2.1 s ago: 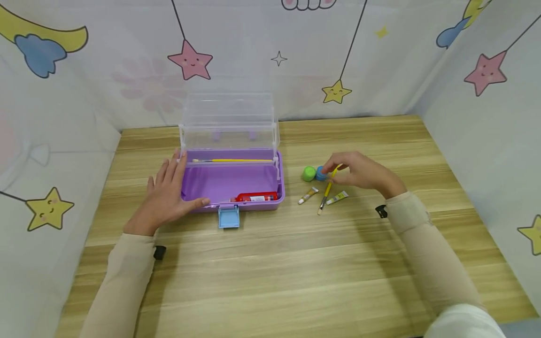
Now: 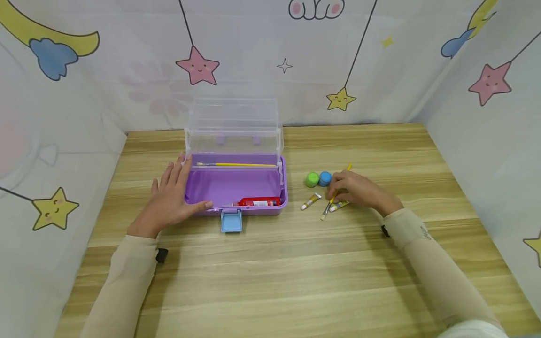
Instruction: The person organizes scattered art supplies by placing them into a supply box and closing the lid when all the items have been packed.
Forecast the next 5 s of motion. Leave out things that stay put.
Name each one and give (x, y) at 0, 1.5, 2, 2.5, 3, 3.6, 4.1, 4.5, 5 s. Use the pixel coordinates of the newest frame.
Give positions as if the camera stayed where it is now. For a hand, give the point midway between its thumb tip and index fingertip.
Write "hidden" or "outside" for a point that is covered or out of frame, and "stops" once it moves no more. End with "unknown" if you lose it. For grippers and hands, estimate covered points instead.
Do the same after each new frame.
yellow-handled flat paintbrush: (336, 192) (343, 192) (348, 185) (347, 176) (344, 166) (338, 157) (331, 153) (324, 151) (315, 148)
right hand: (326, 201) (328, 195) (330, 189) (329, 178) (325, 168) (319, 161) (312, 156) (305, 154) (296, 151)

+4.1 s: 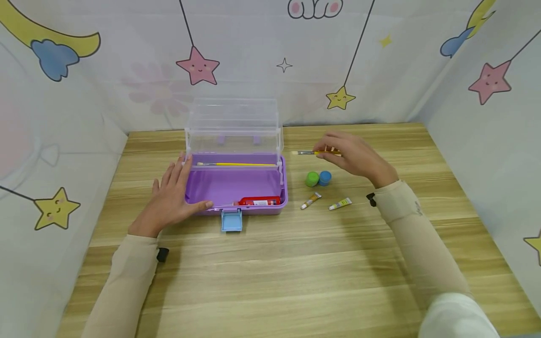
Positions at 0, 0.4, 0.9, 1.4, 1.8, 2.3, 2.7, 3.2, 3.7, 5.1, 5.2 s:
yellow-handled flat paintbrush: (330, 152) (323, 150) (314, 147) (307, 146) (301, 145) (295, 144) (289, 144) (281, 144) (269, 145) (237, 151) (236, 151)
right hand: (312, 155) (304, 153) (296, 150) (290, 149) (285, 149) (278, 148) (272, 149) (264, 148) (252, 149) (222, 154) (221, 155)

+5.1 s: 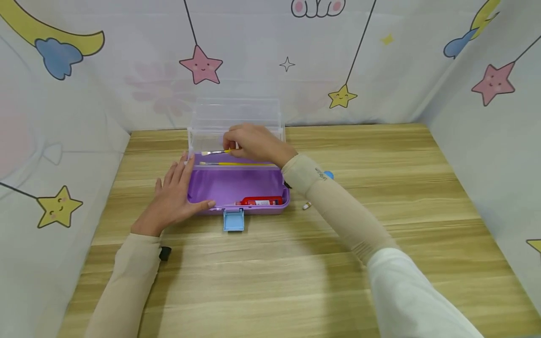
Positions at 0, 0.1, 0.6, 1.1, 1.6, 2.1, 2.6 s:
yellow-handled flat paintbrush: (239, 150) (238, 150) (235, 153) (233, 153) (233, 156) (233, 160) (234, 161)

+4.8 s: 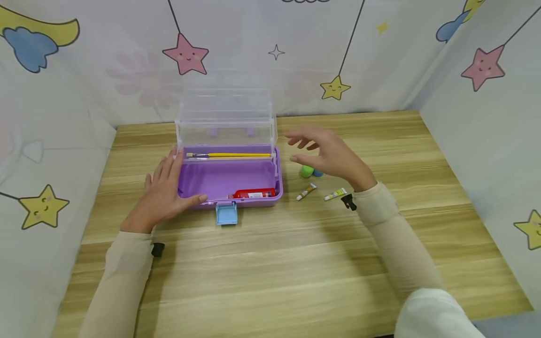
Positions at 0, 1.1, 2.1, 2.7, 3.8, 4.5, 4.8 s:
yellow-green paint tube: (336, 194) (336, 194) (335, 194) (335, 194) (335, 195) (333, 181) (331, 172)
right hand: (283, 149) (322, 188) (325, 197) (324, 198) (325, 198) (323, 183) (322, 175)

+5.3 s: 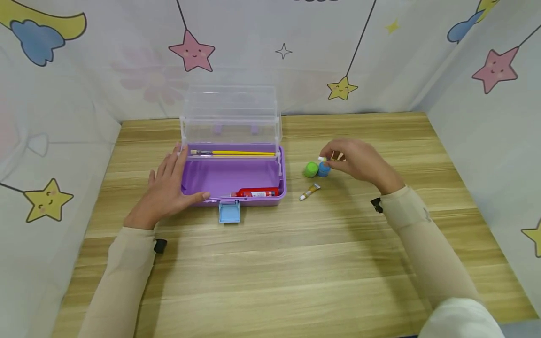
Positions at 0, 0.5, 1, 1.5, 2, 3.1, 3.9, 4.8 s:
yellow-green paint tube: (330, 159) (318, 148) (305, 139) (290, 128) (275, 120) (254, 113) (258, 115) (260, 121)
right hand: (318, 162) (306, 151) (293, 142) (278, 132) (265, 125) (243, 115) (247, 119) (251, 116)

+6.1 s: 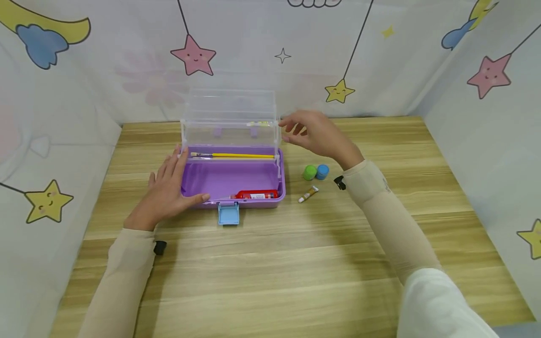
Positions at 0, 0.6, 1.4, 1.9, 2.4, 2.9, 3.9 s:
right hand: (278, 135) (286, 159) (295, 195) (299, 201) (298, 201) (297, 201) (297, 195)

